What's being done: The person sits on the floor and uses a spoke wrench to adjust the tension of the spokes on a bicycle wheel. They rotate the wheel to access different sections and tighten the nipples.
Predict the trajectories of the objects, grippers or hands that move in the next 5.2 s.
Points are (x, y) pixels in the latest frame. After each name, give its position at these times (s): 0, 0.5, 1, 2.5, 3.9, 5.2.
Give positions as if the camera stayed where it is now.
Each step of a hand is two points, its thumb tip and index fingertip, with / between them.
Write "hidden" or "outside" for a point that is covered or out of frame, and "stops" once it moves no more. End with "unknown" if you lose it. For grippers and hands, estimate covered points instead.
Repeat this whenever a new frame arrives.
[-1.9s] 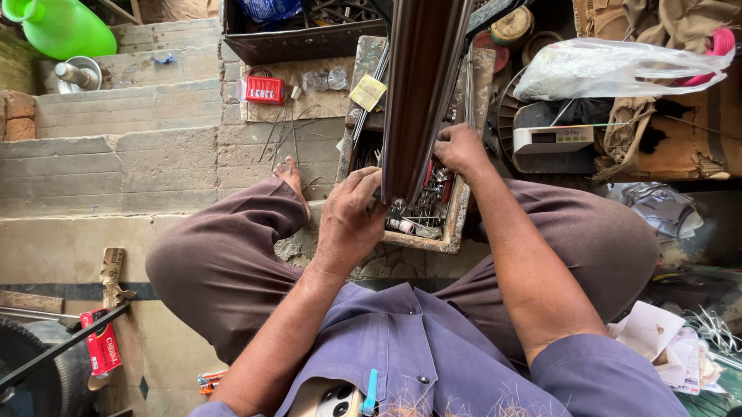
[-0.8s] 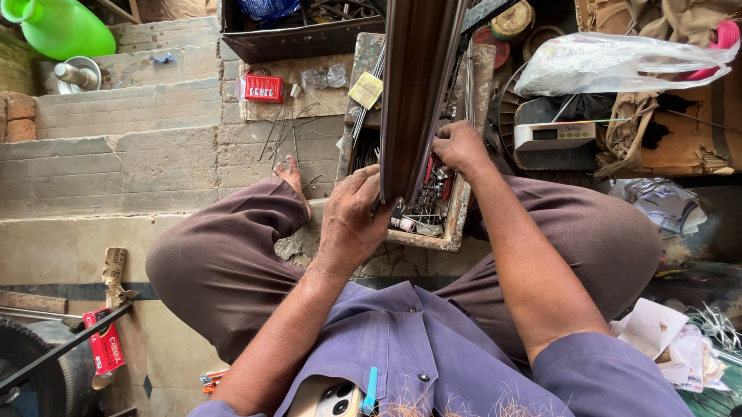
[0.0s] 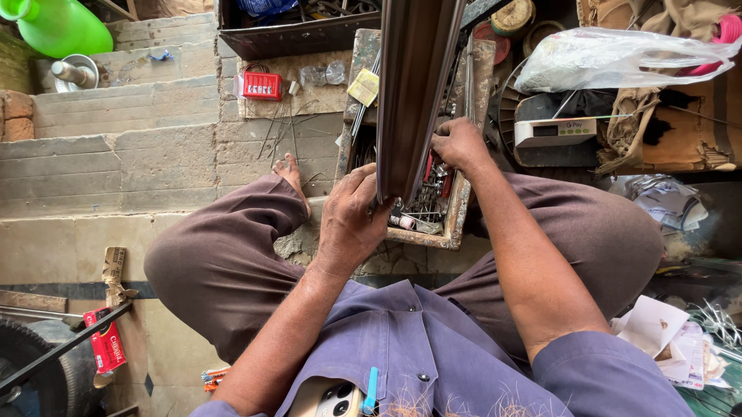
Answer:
spoked metal bicycle wheel: (414, 81) (410, 83) (407, 79) outside outside outside
left hand: (392, 197)/(392, 169) (389, 197)/(397, 174) (388, 158)/(374, 113) outside (428, 124)/(400, 57) (407, 134)/(374, 78)
right hand: (425, 137)/(433, 143) (424, 137)/(431, 145) (419, 133)/(430, 142) (414, 163)/(416, 136) (412, 141)/(402, 113) (384, 160)/(393, 112)

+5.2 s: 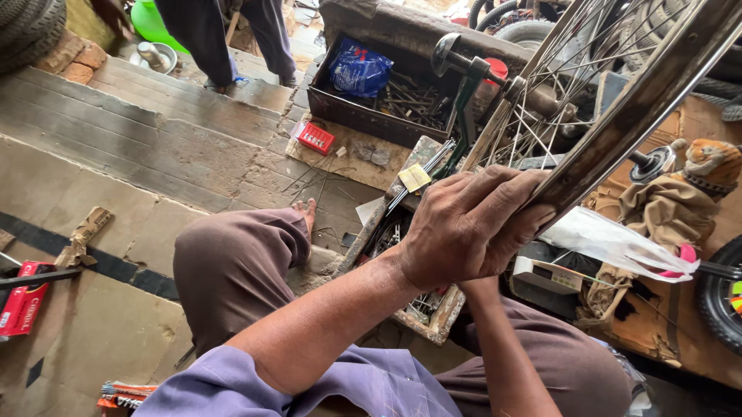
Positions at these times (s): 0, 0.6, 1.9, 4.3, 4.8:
spoked metal bicycle wheel: (562, 110) (561, 162) hidden hidden hidden
round metal spoke wrench: hidden hidden (457, 225) (443, 234) (450, 229)
left hand: (554, 207)/(550, 167) (565, 164)/(558, 131) unknown
right hand: (441, 232)/(464, 200) (440, 234)/(436, 221) (445, 220)/(455, 214) (441, 233)/(450, 230) (453, 229)/(458, 219)

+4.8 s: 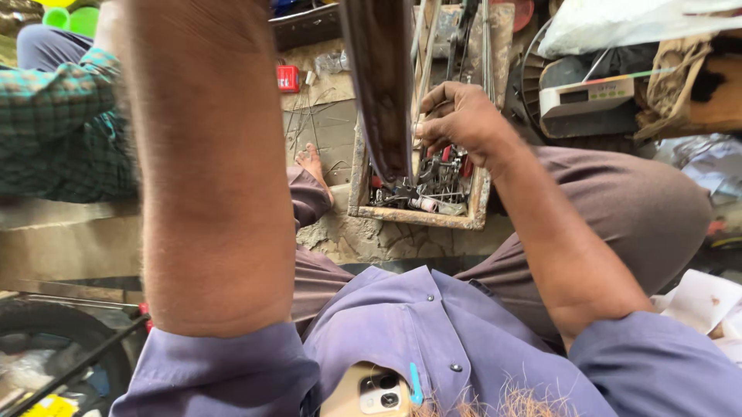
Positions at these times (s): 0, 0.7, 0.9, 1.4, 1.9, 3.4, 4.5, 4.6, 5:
spoked metal bicycle wheel: hidden (407, 75) (412, 75) (423, 77) (420, 83) (407, 84) (366, 91) (354, 82) (340, 88)
round metal spoke wrench: (419, 130) hidden hidden hidden hidden hidden hidden (440, 108) (410, 117)
right hand: (421, 129)/(423, 113) (438, 117)/(449, 124) (436, 119)/(444, 126) (439, 123)/(443, 124) (440, 126)/(444, 123) (435, 121)/(442, 127) (431, 131)/(439, 129) (432, 127)/(434, 116) (412, 125)/(407, 112)

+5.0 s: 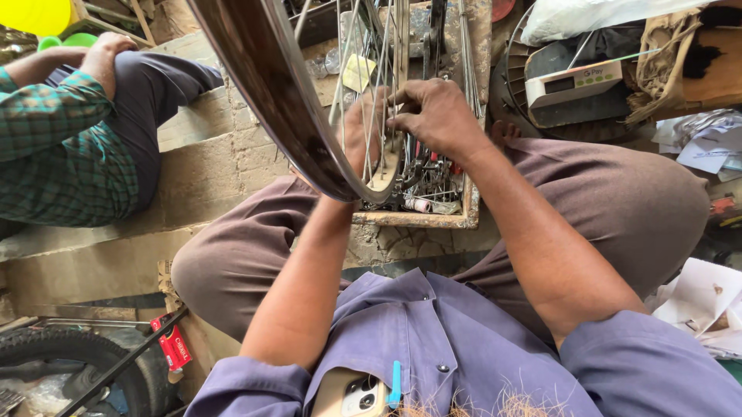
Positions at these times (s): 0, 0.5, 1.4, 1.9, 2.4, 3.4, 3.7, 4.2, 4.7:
spoked metal bicycle wheel: (319, 87) (323, 87) (310, 89) (309, 88) (305, 90) (299, 88) (286, 88) (301, 89) (298, 92)
round metal spoke wrench: (394, 110) (395, 115) (396, 124) (390, 134) (386, 154) (387, 136) (389, 140) (394, 148) hidden
left hand: (363, 88)/(379, 73) (400, 139)/(379, 130) (376, 125)/(378, 111) (409, 156)/(405, 124) (391, 137)/(411, 130) (388, 130)/(387, 127) (380, 118)/(381, 113) (397, 143)/(391, 132) (409, 140)/(375, 144)
right hand: (396, 118)/(391, 105) (409, 72)/(415, 66) (390, 96)/(395, 98) (392, 98)/(394, 97) (393, 96)/(394, 97) (390, 97)/(389, 85) (391, 96)/(390, 83) (398, 93)/(399, 87) (401, 89)/(398, 82)

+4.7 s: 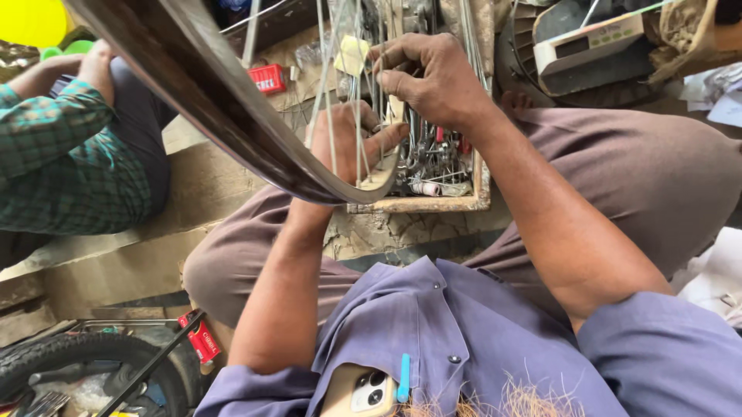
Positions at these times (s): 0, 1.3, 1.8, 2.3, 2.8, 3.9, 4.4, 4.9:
spoked metal bicycle wheel: (272, 90) (265, 89) (266, 87) (282, 102) (252, 118) (382, 64) (392, 55) (373, 66)
round metal spoke wrench: hidden (370, 136) (381, 131) (400, 87) (386, 110) hidden hidden hidden
left hand: (396, 129)/(362, 136) (356, 119)/(361, 110) (374, 128)/(373, 117) (314, 174)/(264, 92) (259, 106)/(170, 57) (330, 156)/(321, 154) (343, 171)/(337, 166) (350, 179)/(342, 155)
right hand: (382, 74)/(379, 67) (372, 80)/(375, 71) (380, 115)/(376, 102) (399, 100)/(393, 75) (377, 107)/(379, 107) (427, 88)/(435, 83) (430, 76)/(439, 66) (424, 84)/(429, 69)

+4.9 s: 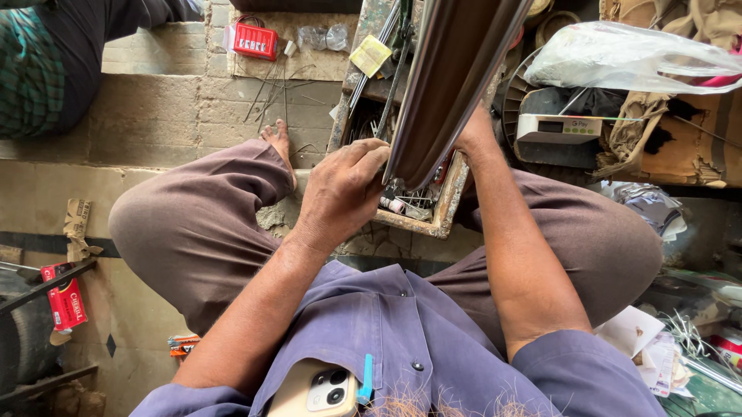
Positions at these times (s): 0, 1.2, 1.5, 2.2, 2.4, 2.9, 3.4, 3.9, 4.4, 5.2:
spoked metal bicycle wheel: (452, 81) (452, 79) (449, 80) (453, 83) (450, 85) (448, 92) (425, 96) (409, 97) (416, 102) (417, 91)
left hand: (382, 175)/(388, 149) (381, 176)/(398, 147) (400, 188)/(405, 169) (430, 166)/(396, 145) (429, 158)/(399, 132) (404, 190)/(401, 174) (390, 190)/(406, 174) (405, 187)/(407, 173) (419, 187)/(424, 164) (418, 193)/(422, 173)
right hand: (439, 114)/(443, 104) (445, 108)/(449, 98) (443, 108)/(447, 101) (442, 113)/(445, 104) (442, 112)/(447, 104) (446, 113)/(449, 105) (435, 112)/(443, 115) (422, 112)/(419, 108) (405, 147)/(400, 138) (414, 126)/(412, 116)

